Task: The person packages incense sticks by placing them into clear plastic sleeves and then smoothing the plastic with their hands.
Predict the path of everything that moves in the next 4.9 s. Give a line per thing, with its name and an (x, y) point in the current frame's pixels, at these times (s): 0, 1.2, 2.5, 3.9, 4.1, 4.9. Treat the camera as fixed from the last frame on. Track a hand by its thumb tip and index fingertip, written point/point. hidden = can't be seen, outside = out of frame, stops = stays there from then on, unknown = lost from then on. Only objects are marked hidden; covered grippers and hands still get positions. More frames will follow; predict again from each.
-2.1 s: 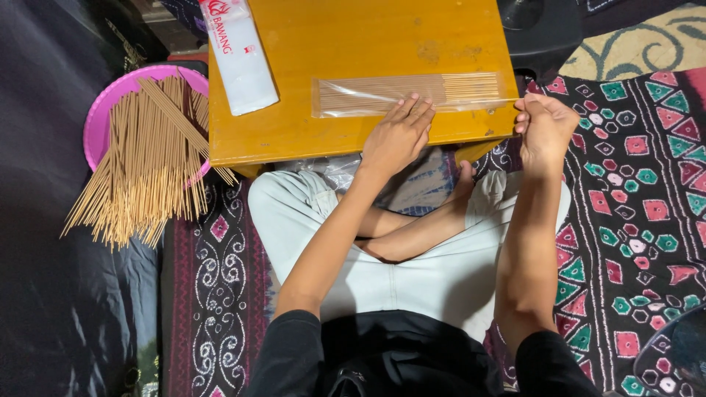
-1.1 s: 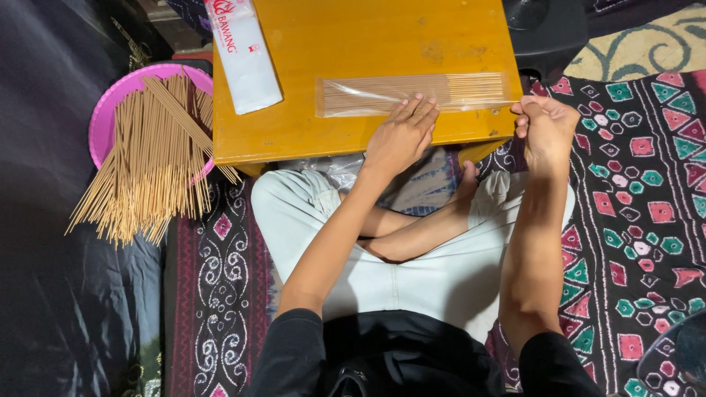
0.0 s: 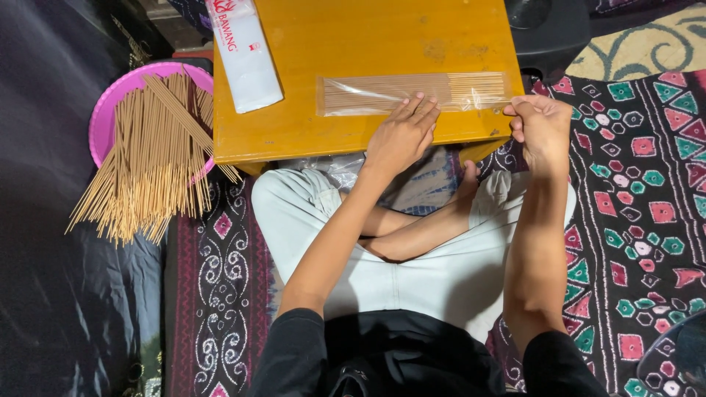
left hand: (434, 126)/(439, 108) (434, 125)/(439, 107) (386, 132)/(376, 109) (345, 133)/(335, 111) stops
right hand: (516, 100)/(512, 98) (512, 102)/(506, 100) (459, 72)/(450, 70) (416, 107)/(416, 103) (417, 107)/(417, 103) (391, 84)/(399, 59)

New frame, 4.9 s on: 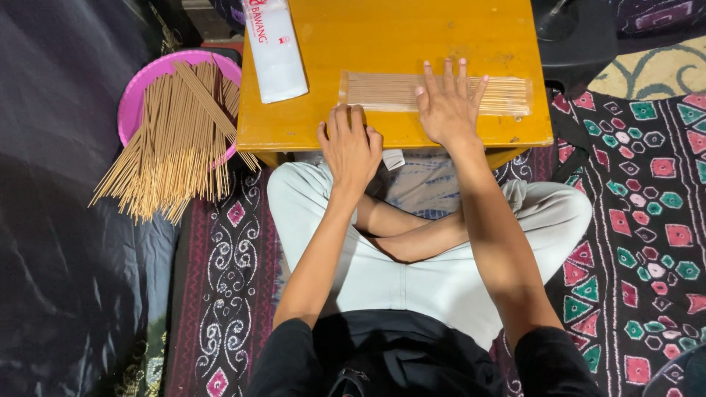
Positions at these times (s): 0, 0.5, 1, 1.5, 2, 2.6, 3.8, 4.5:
left hand: (369, 129)/(358, 109) (391, 94)/(377, 67) (379, 97)/(362, 70) (374, 99)/(360, 72) stops
right hand: (418, 84)/(427, 62) (421, 87)/(428, 63) (427, 82)/(444, 58) (431, 82)/(456, 57) (398, 86)/(445, 49) (450, 84)/(509, 40) (401, 93)/(451, 43) (488, 85)/(518, 60)

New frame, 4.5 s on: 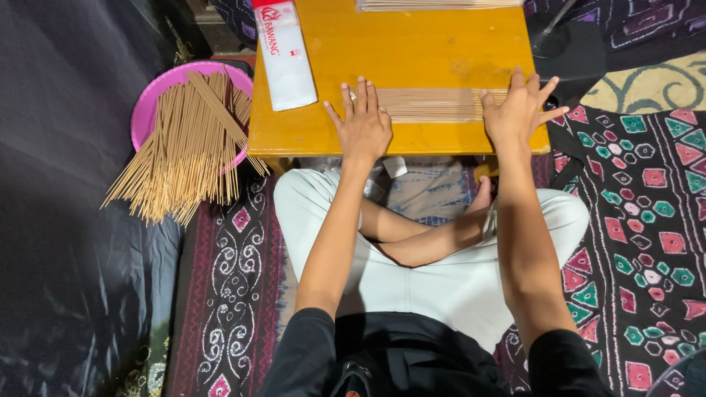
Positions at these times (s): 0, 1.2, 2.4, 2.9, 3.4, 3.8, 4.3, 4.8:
thin tan incense stick: hidden hidden (196, 159) (249, 152) (406, 146) (437, 165) (441, 164) (455, 161)
left hand: (382, 108)/(368, 82) (207, 186)/(228, 199) (222, 193)/(230, 189) (257, 146)/(258, 138) (408, 145)/(413, 143) (436, 168)/(440, 162) (424, 164)/(429, 158) (419, 164)/(427, 159)
right hand: (487, 93)/(515, 71) (270, 151)/(259, 146) (243, 161)/(250, 163) (341, 157)/(338, 156) (494, 156)/(488, 141) (455, 168)/(453, 158) (466, 157)/(461, 153) (488, 150)/(478, 155)

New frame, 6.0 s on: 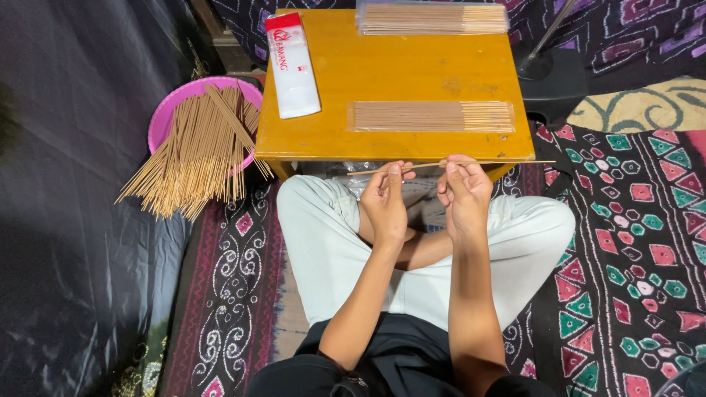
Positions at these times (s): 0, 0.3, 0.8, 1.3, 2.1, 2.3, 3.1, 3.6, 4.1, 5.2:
thin tan incense stick: (450, 163) (455, 163) (465, 162) (466, 164) (491, 159) (511, 158) (635, 135) (595, 128) (565, 128) (552, 124)
left hand: (395, 164)/(404, 162) (392, 163)/(401, 162) (387, 163)/(399, 163) (389, 164)/(400, 162) (392, 165)/(401, 160) (393, 166)/(401, 163) (454, 138)/(450, 138) (452, 136)/(451, 130) (450, 139)/(450, 130) (451, 142)/(455, 131)
right hand: (451, 161)/(448, 157) (461, 157)/(453, 161) (474, 158)/(464, 158) (452, 158)/(446, 165) (466, 161)/(466, 155) (491, 161)/(485, 155) (596, 131)/(595, 125) (578, 126)/(574, 121) (563, 128)/(563, 125) (527, 124)/(537, 118)

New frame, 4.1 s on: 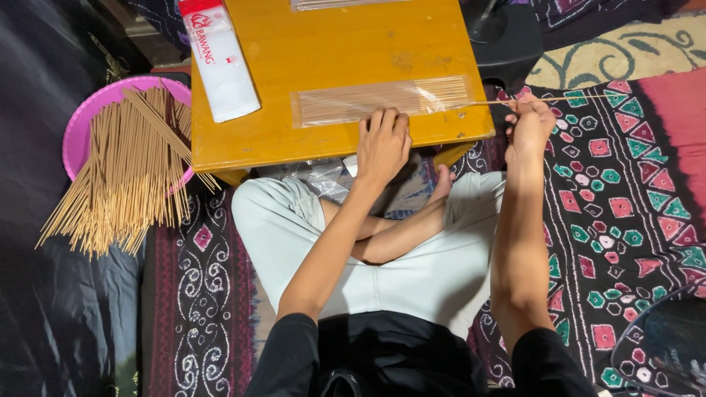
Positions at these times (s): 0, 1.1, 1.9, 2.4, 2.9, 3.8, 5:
thin tan incense stick: (524, 100) (510, 100) (507, 101) (503, 102) (502, 104) (481, 109) (461, 108)
right hand: (522, 101)/(521, 97) (485, 103)/(494, 94) (474, 104)/(486, 100) (469, 104)/(482, 102) (514, 99)/(506, 102) (518, 104)/(509, 104) (526, 101)/(514, 102)

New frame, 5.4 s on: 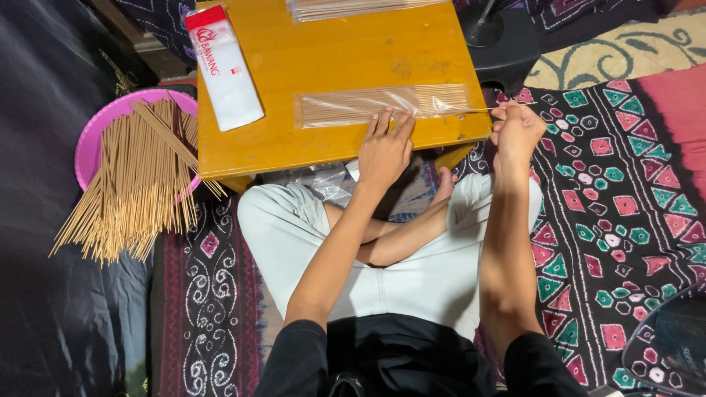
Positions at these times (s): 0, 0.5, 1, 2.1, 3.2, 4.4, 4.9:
thin tan incense stick: (448, 111) (443, 112) (425, 113) (411, 113) (394, 115) (386, 116) hidden
right hand: (511, 103)/(499, 103) (513, 106)/(503, 105) (496, 106)/(487, 106) (495, 107)/(488, 104) (477, 110)/(470, 107) (478, 106)/(473, 98) (431, 96)/(425, 78)

